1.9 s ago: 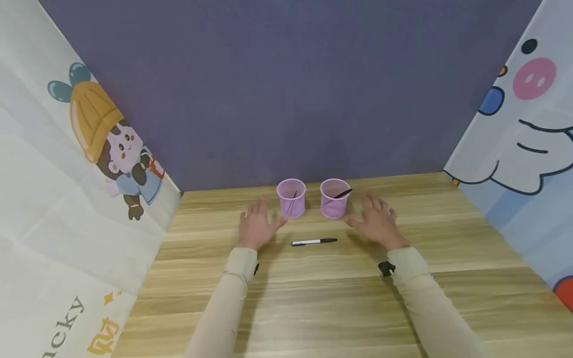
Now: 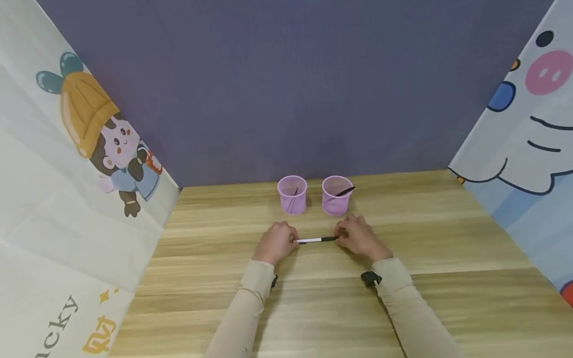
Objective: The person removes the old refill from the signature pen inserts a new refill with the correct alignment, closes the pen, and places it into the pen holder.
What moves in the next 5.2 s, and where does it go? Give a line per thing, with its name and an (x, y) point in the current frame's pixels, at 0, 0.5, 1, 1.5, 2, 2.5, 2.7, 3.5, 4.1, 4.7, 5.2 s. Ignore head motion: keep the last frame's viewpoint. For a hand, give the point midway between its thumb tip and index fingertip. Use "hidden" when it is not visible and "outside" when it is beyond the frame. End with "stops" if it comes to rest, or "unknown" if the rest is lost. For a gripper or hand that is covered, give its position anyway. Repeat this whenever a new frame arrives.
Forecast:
white pen barrel with black clip: (308, 241) (308, 242) (308, 239) (306, 234) (305, 229) stops
black pen grip with refill: (329, 239) (329, 241) (329, 238) (328, 233) (328, 227) stops
left hand: (300, 244) (299, 244) (298, 241) (299, 235) stops

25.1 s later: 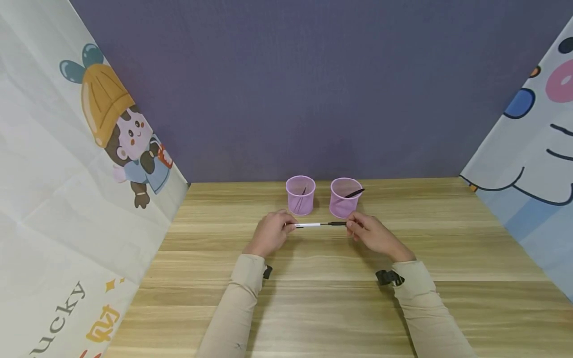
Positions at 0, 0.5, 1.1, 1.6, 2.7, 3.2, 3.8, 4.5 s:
white pen barrel with black clip: (306, 225) (304, 225) (303, 224) (302, 224) (298, 223) (296, 223) (298, 230) (301, 242)
left hand: (299, 227) (297, 227) (296, 226) (295, 226) (291, 225) (289, 225) (290, 233) (294, 244)

